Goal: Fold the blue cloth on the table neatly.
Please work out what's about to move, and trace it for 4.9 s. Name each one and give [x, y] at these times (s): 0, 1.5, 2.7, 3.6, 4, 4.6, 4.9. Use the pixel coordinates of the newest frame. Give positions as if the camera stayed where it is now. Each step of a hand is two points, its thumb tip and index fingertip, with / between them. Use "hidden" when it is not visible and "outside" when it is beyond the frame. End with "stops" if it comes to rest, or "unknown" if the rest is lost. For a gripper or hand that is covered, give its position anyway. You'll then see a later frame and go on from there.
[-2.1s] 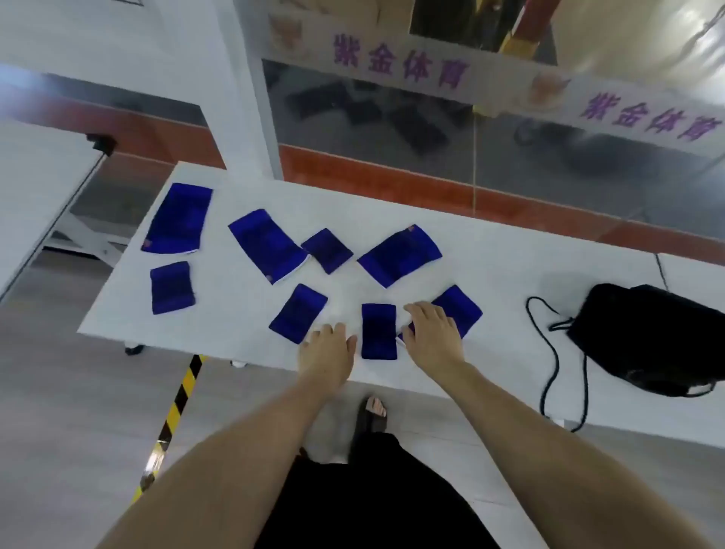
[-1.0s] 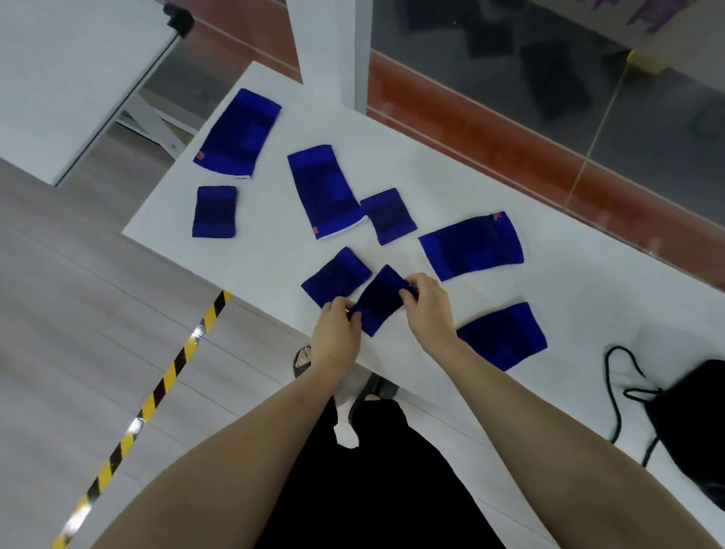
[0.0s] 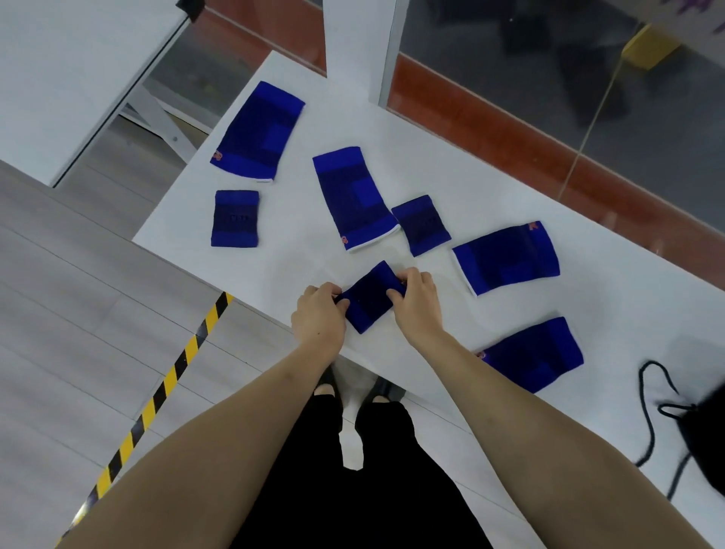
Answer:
small blue cloth sleeve: [370, 297] [393, 287] stops
small blue cloth sleeve: [370, 298] [393, 287] stops
small blue cloth sleeve: [421, 225] [421, 225] [421, 225] [418, 225] [429, 210] [286, 210] [235, 217]
left hand: [342, 297]/[339, 290] [379, 287]/[370, 273] [363, 300]/[382, 270] [395, 236]/[394, 222] [388, 224]/[388, 214] [268, 222]/[266, 219] [209, 223]/[211, 217]
right hand: [389, 289]/[398, 278] [409, 287]/[415, 289] [407, 288]/[418, 268] [437, 227]/[447, 218] [446, 214]/[445, 213] [299, 215]/[303, 210] [253, 221]/[257, 220]

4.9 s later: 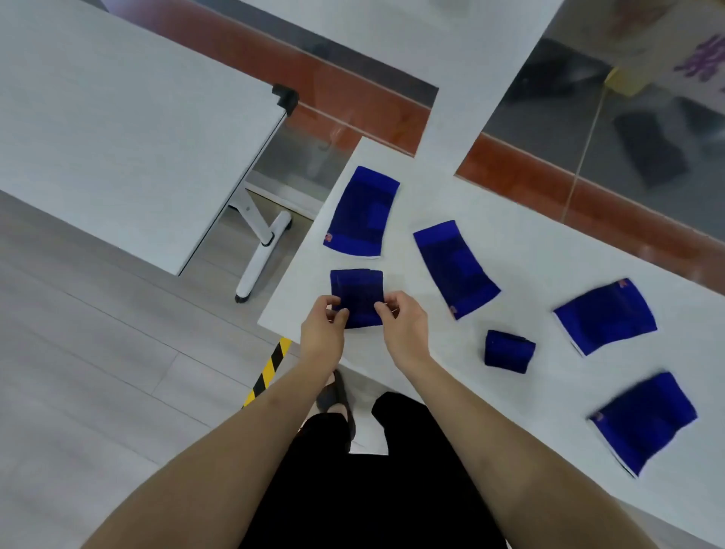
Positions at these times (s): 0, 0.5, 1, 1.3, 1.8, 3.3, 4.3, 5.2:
small blue cloth sleeve: [361, 298] [353, 294] [365, 298] [383, 293] [395, 308] [399, 307] hidden [393, 312]
small blue cloth sleeve: [338, 284] [353, 294] [365, 298] [383, 293] [394, 308] [398, 307] hidden [393, 312]
large blue cloth sleeve with white trim: [455, 268] [455, 268] [455, 268] [455, 268] [455, 268] [455, 268] [451, 267] [438, 226]
left hand: [342, 307]/[339, 299] [327, 298]/[323, 288] [352, 294]/[341, 281] [366, 294]/[367, 277] [378, 321]/[382, 309] [367, 328]/[389, 295] [424, 302]/[427, 282] [414, 244]/[416, 246]
right hand: [381, 302]/[382, 300] [373, 296]/[374, 297] [382, 300]/[386, 294] [404, 285]/[406, 267] [411, 327]/[412, 313] [412, 308]/[417, 288] [484, 284]/[489, 273] [460, 239]/[463, 221]

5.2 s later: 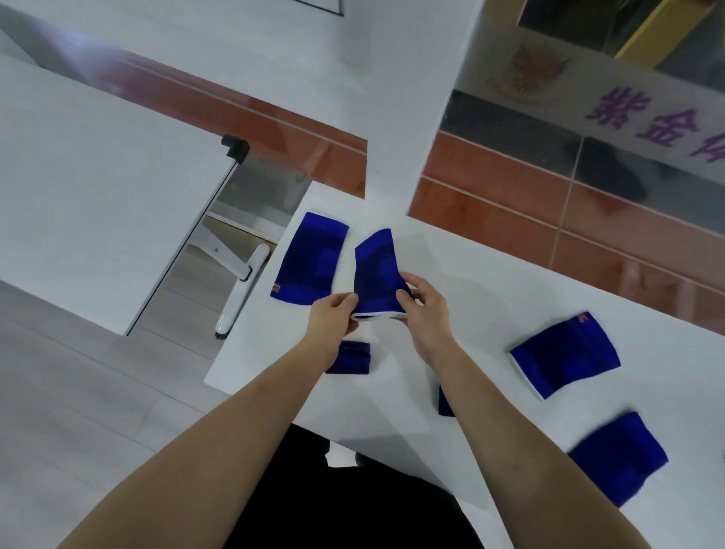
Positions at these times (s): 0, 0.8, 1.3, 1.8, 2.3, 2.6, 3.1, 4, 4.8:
large blue cloth sleeve with white trim: [378, 275] [308, 252] [309, 256] [309, 261] [318, 273] [324, 278] [328, 272] [333, 273] [352, 285]
large blue cloth sleeve with white trim: [310, 259] [310, 259] [310, 259] [310, 261] [318, 274] [325, 278] [328, 272] [333, 273] [352, 285]
left hand: [352, 296]/[357, 297] [280, 266]/[286, 251] [277, 275]/[279, 262] [287, 283]/[289, 279] [292, 294]/[298, 295] [290, 305]/[304, 289] [300, 275]/[297, 271] [325, 281]/[329, 254] [384, 313]/[395, 297]
right hand: [398, 290]/[398, 272] [325, 277]/[323, 259] [328, 281]/[338, 269] [330, 284]/[333, 279] [342, 310]/[333, 294] [344, 299]/[342, 291] [349, 263]/[354, 265] [351, 281]/[359, 259] [423, 320]/[428, 307]

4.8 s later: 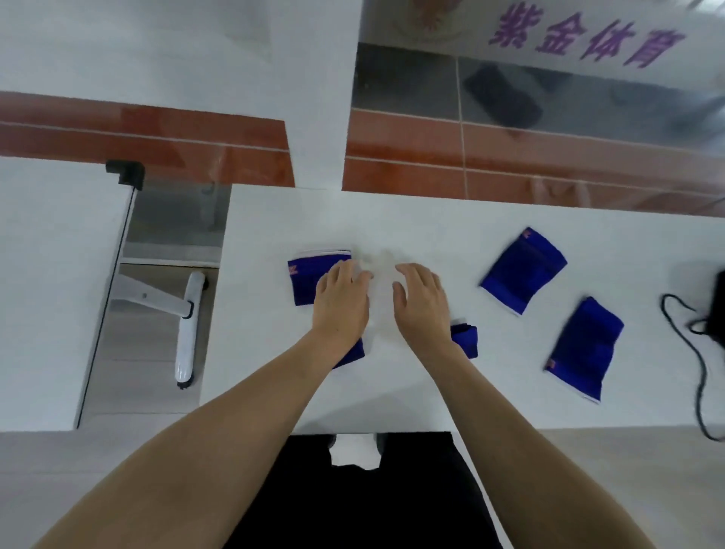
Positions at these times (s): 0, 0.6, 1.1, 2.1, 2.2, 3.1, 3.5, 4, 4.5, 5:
large blue cloth sleeve with white trim: [585, 348] [585, 348] [581, 343] [603, 322] [591, 315] [524, 268] [520, 272] [526, 276] [566, 254] [552, 281]
large blue cloth sleeve with white trim: [523, 271] [523, 271] [523, 271] [523, 271] [523, 271] [524, 271] [524, 271] [530, 276] [572, 253] [555, 280]
left hand: [361, 292]/[366, 273] [518, 339]/[518, 330] [562, 359]/[549, 349] [571, 326]/[572, 327] [557, 323]/[555, 324] [500, 279]/[501, 273] [487, 282]/[490, 272] [498, 292]/[494, 277] [553, 230]/[552, 222] [533, 306]/[533, 298]
right hand: [401, 285]/[401, 271] [584, 355]/[579, 342] [581, 374]/[580, 358] [669, 311]/[658, 307] [662, 297]/[657, 298] [566, 238]/[558, 236] [555, 243]/[551, 239] [552, 260]/[555, 253] [597, 241]/[600, 235] [577, 307]/[579, 298]

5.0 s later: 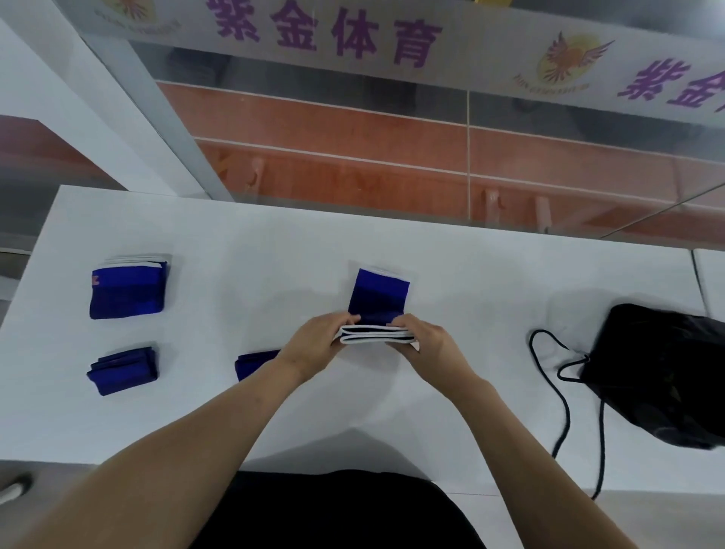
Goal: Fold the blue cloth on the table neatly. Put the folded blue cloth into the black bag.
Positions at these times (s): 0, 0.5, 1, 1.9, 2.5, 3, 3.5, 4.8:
small blue cloth sleeve: [255, 364] [255, 364] [255, 364] [255, 364] [255, 364] [255, 364] [248, 380] [306, 431]
small blue cloth sleeve: [255, 364] [255, 364] [255, 364] [255, 364] [255, 364] [255, 364] [248, 380] [306, 431]
small blue cloth sleeve: [122, 370] [122, 370] [122, 370] [122, 370] [122, 370] [122, 370] [131, 368] [256, 388]
small blue cloth sleeve: [122, 370] [122, 370] [122, 370] [122, 370] [122, 370] [122, 370] [131, 368] [256, 388]
left hand: [351, 336]/[357, 326] [351, 316]/[349, 314] [354, 309]/[354, 291] [373, 317]/[369, 283] [332, 318]/[340, 298] [216, 366]/[224, 344] [117, 388]/[117, 343] [239, 387]/[246, 354]
right hand: [388, 341]/[393, 331] [397, 318]/[407, 312] [397, 290]/[411, 288] [397, 308]/[405, 281] [383, 315]/[387, 295] [274, 368]/[273, 347] [257, 393]/[254, 357] [310, 428]/[332, 415]

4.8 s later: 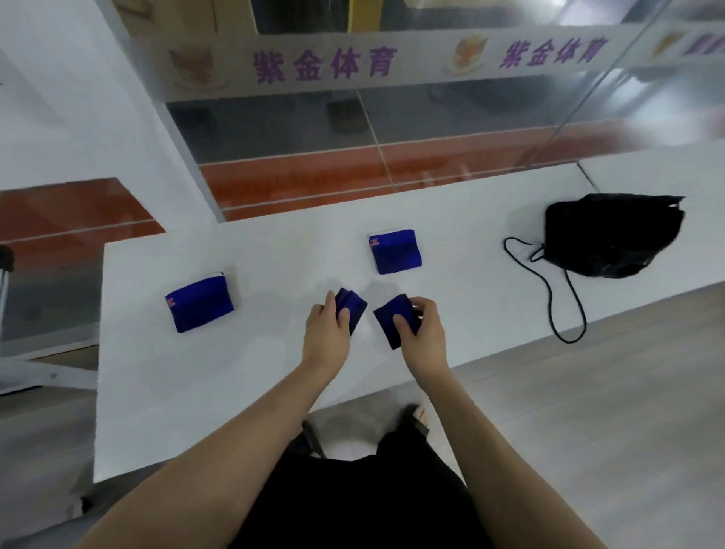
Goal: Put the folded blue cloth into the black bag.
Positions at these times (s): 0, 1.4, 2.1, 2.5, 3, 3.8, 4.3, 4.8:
small blue cloth sleeve: [397, 320] [706, 232] [641, 215] hidden hidden hidden hidden hidden
small blue cloth sleeve: [397, 320] [706, 232] [641, 215] hidden hidden hidden hidden hidden
small blue cloth sleeve: [350, 309] [654, 218] [621, 214] hidden hidden hidden hidden hidden
small blue cloth sleeve: [350, 309] [654, 218] [621, 214] hidden hidden hidden hidden hidden
left hand: [342, 306]/[333, 292] [661, 224]/[644, 213] [627, 221]/[619, 223] [602, 233]/[590, 234] [601, 232]/[591, 232] [588, 269]/[570, 260] [502, 300]/[484, 291] [408, 282]/[394, 277]
right hand: [400, 315]/[411, 301] [711, 236]/[713, 221] [648, 221]/[636, 211] [625, 228]/[608, 221] [627, 228]/[609, 218] [618, 254]/[606, 243] [536, 277]/[522, 266] [436, 250]/[424, 243]

